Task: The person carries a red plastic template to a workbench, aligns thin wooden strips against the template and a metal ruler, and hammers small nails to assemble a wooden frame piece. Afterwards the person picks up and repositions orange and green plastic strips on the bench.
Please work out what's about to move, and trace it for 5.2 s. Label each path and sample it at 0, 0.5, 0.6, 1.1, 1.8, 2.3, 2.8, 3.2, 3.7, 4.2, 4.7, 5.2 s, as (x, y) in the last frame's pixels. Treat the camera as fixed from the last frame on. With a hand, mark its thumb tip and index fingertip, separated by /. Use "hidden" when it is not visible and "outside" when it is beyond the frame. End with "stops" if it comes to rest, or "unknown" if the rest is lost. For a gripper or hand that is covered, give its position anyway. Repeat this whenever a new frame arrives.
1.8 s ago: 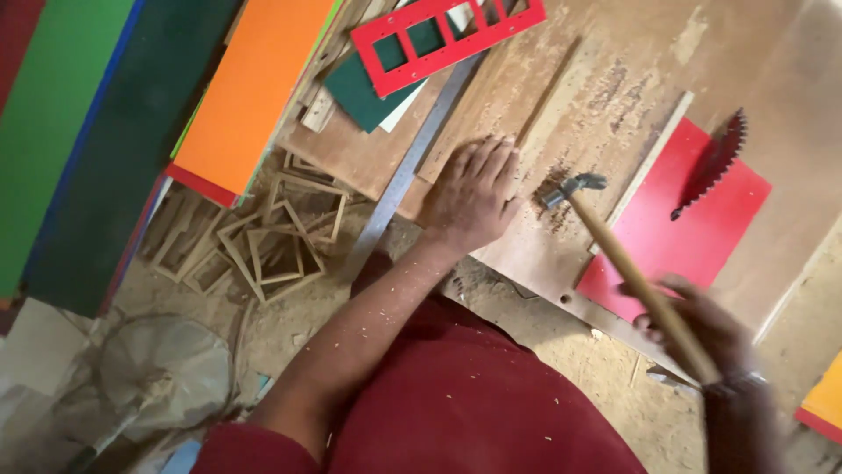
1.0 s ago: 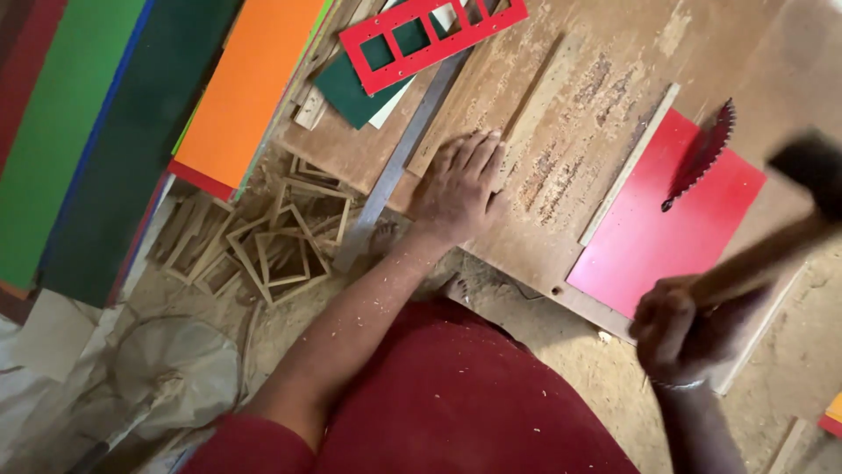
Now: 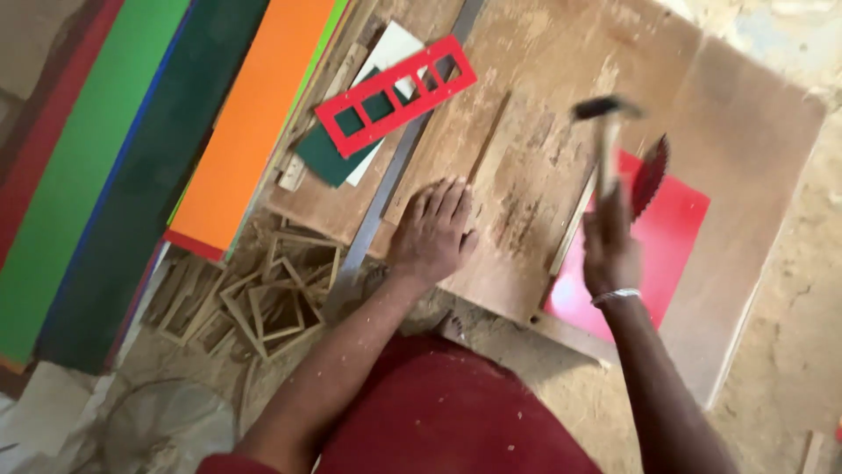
claw hammer with wooden handle: (606, 161) (716, 150) (590, 161) (659, 141) (618, 244) (571, 262) (537, 279) (589, 308) (598, 349) (695, 328) (642, 219) (574, 180)
left hand: (476, 231)/(465, 185) (476, 233)/(465, 186) (476, 231)/(464, 185) (477, 231)/(465, 184) (475, 231)/(465, 186) (472, 229)/(465, 183) (465, 222)/(459, 182) (463, 229)/(462, 205) (466, 244)/(457, 210) (466, 242)/(464, 209) (471, 238)/(469, 212) (472, 232)/(471, 210)
right hand: (594, 230)/(630, 186) (626, 193)/(683, 162) (602, 192)/(642, 153) (593, 200)/(641, 165) (582, 279)/(619, 243) (555, 314)/(576, 278) (546, 321)/(569, 288) (574, 354)/(603, 328) (570, 369)/(588, 343) (618, 338)/(666, 324) (586, 262)/(622, 226) (566, 239)/(586, 197)

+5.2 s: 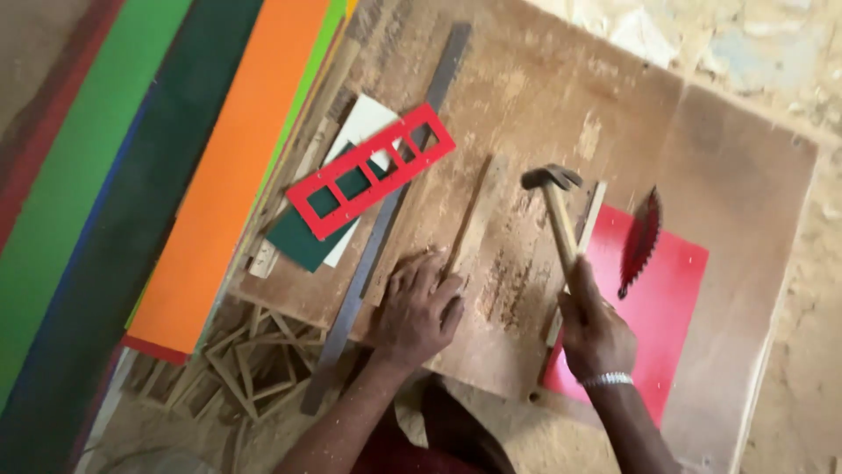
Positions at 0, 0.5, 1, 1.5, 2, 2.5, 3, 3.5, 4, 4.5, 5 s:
claw hammer with wooden handle: (564, 237) (569, 229) (555, 276) (531, 326) (586, 363) (563, 394) (557, 395) (561, 391) (534, 362) (532, 376) (552, 379)
left hand: (461, 300)/(459, 277) (463, 297)/(459, 277) (464, 298)/(459, 271) (465, 296)/(459, 264) (460, 291)/(461, 263) (501, 316)/(502, 292) (498, 336)/(493, 309) (482, 335)/(479, 306) (453, 300)/(448, 270) (455, 292)/(454, 272) (456, 270)/(457, 265)
right hand: (561, 298)/(579, 256) (571, 286)/(593, 240) (560, 335)/(577, 292) (544, 387)/(557, 347) (572, 415)/(596, 378) (566, 456)/(588, 416) (559, 453)/(581, 417) (560, 449)/(583, 411) (544, 423)/(561, 381) (543, 431)/(559, 384) (589, 447)/(599, 407)

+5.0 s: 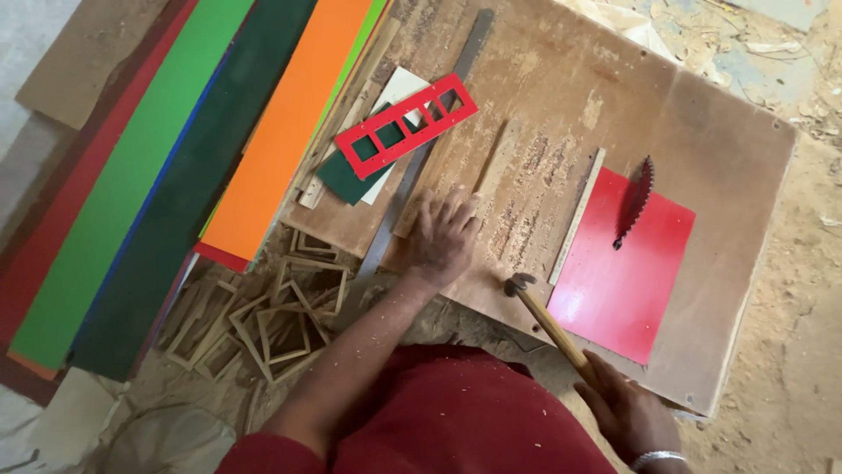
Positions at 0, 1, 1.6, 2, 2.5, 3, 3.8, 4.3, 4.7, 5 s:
claw hammer with wooden handle: (553, 329) (518, 239) (491, 215) (491, 260) (515, 260) (501, 185) (586, 285) (578, 308) (563, 285) (548, 267)
left hand: (470, 229)/(471, 225) (462, 239)/(462, 223) (469, 242)/(475, 212) (469, 242)/(476, 227) (464, 232)/(462, 227) (466, 236)/(467, 228) (457, 252)/(452, 251) (479, 294)/(486, 291) (465, 283)/(466, 288) (461, 274)/(464, 272)
right hand: (584, 387)/(595, 354) (583, 172)/(573, 177) (538, 157)/(533, 173) (557, 293)/(552, 307) (579, 214)/(579, 252) (535, 80)/(541, 112) (711, 268)/(672, 296) (706, 290)/(665, 316) (687, 245)/(649, 279) (688, 220)/(644, 256)

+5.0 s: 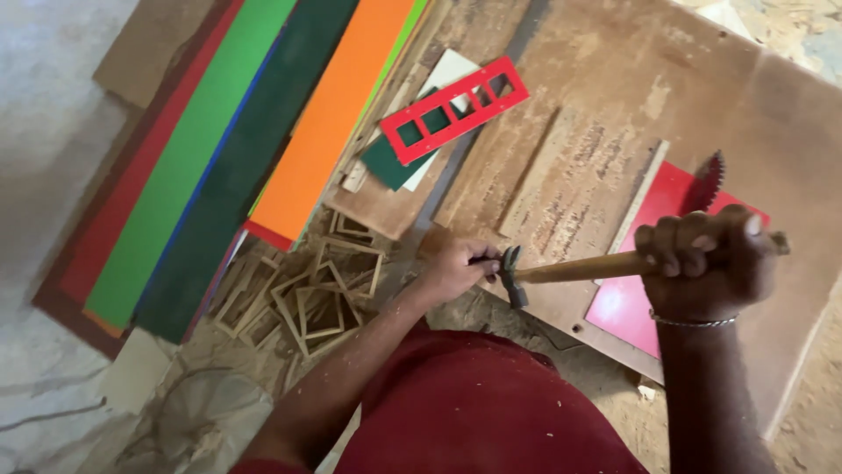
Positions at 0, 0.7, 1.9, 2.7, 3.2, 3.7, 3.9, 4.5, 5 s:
claw hammer with wooden handle: (599, 267) (540, 230) (422, 235) stops
orange plastic strip: (334, 105) (334, 105) (409, 67) (597, 305) (607, 308) (609, 321) (620, 324) (618, 324) (633, 309)
left hand: (499, 266)/(502, 264) (431, 205)/(433, 203) (348, 206)/(326, 153) (511, 315)/(539, 283) (514, 314)/(540, 284) (509, 326)/(538, 292) (516, 323)/(544, 288) (519, 313)/(541, 275) (537, 298)/(567, 264)
right hand: (765, 225)/(708, 262) (669, 171)/(637, 207) (491, 282)/(478, 262) (591, 470)/outside outside (641, 394)/(637, 398) (673, 370)/(685, 365) (654, 372)/(655, 375) (717, 424)/(731, 423)

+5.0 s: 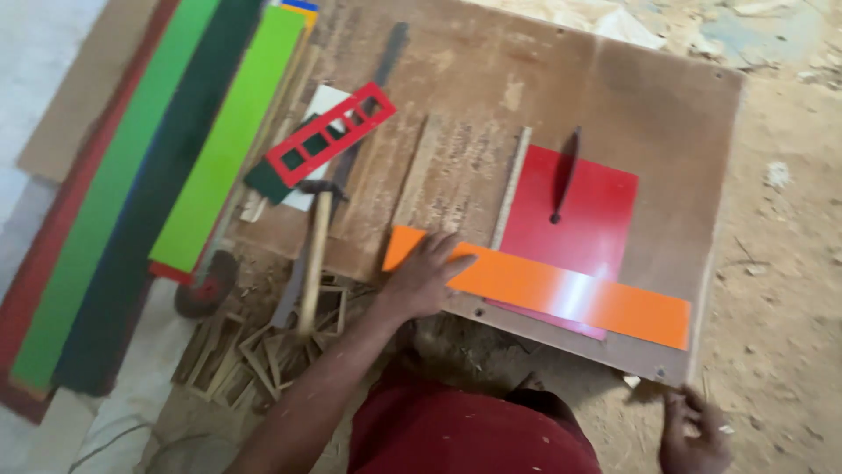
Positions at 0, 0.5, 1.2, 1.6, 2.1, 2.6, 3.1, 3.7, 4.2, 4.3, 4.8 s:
orange plastic strip: (537, 286) (556, 270) (557, 254) (548, 245) (546, 235) (547, 209) (449, 157) (301, 242) (255, 258) (250, 259) (325, 239)
orange plastic strip: hidden hidden hidden hidden hidden hidden (649, 233) (614, 300) stops
red plastic template with square cutouts: (330, 134) (330, 134) (330, 134) (330, 134) (330, 134) (330, 134) (330, 134) (330, 134) (353, 122) (311, 122) (303, 272)
left hand: (456, 295)/(474, 256) (477, 275)/(492, 238) (481, 258)/(496, 225) (478, 251)/(494, 220) (479, 241)/(495, 211) (485, 216)/(500, 187) (455, 185)/(445, 132) (296, 232)/(302, 224) (237, 257)/(254, 228) (219, 250)/(256, 223) (286, 231)/(311, 207)
right hand: (668, 392)/(683, 390) (654, 332)/(692, 310) (646, 312)/(683, 278) (635, 300)/(672, 268) (630, 288)/(667, 255) (634, 262)/(669, 230) (645, 293)/(681, 273) (427, 234)/(412, 213) (374, 140)/(346, 104) (362, 151)/(343, 101) (327, 281)/(339, 227)

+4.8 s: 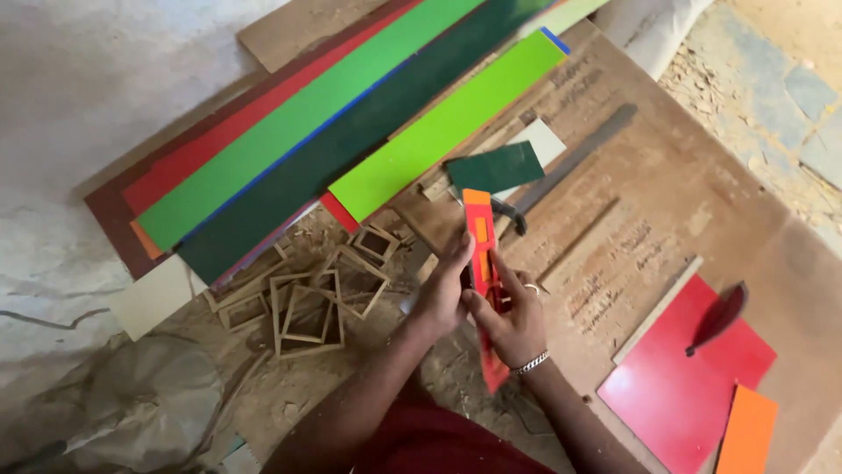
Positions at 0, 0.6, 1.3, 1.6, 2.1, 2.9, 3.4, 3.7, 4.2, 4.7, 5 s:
orange plastic strip: (480, 257) (501, 291) (479, 274) (480, 270) (501, 265) (482, 265) (481, 269) (480, 267) (428, 251) (398, 234) (396, 158)
red plastic template with square cutouts: (488, 290) (513, 307) (488, 281) (489, 276) (514, 271) (496, 269) (492, 273) (488, 268) (490, 224) (533, 135) (533, 135)
left hand: (458, 233)/(476, 219) (474, 201)/(502, 201) (431, 172)/(458, 171) (437, 171)/(452, 171) (460, 174)/(467, 162) (433, 158)/(470, 161) (449, 179)/(456, 177) (439, 184)/(452, 179) (405, 195)/(445, 194) (388, 179)/(396, 191) (387, 109)/(388, 111)
right hand: (466, 296)/(494, 251) (490, 306)/(519, 264) (502, 377)/(515, 324) (507, 372)/(515, 332) (507, 360)/(524, 337) (516, 360)/(521, 342) (486, 365)/(502, 341) (485, 351)/(506, 322) (502, 303)/(505, 282) (488, 210)/(484, 215) (478, 329)/(471, 321)

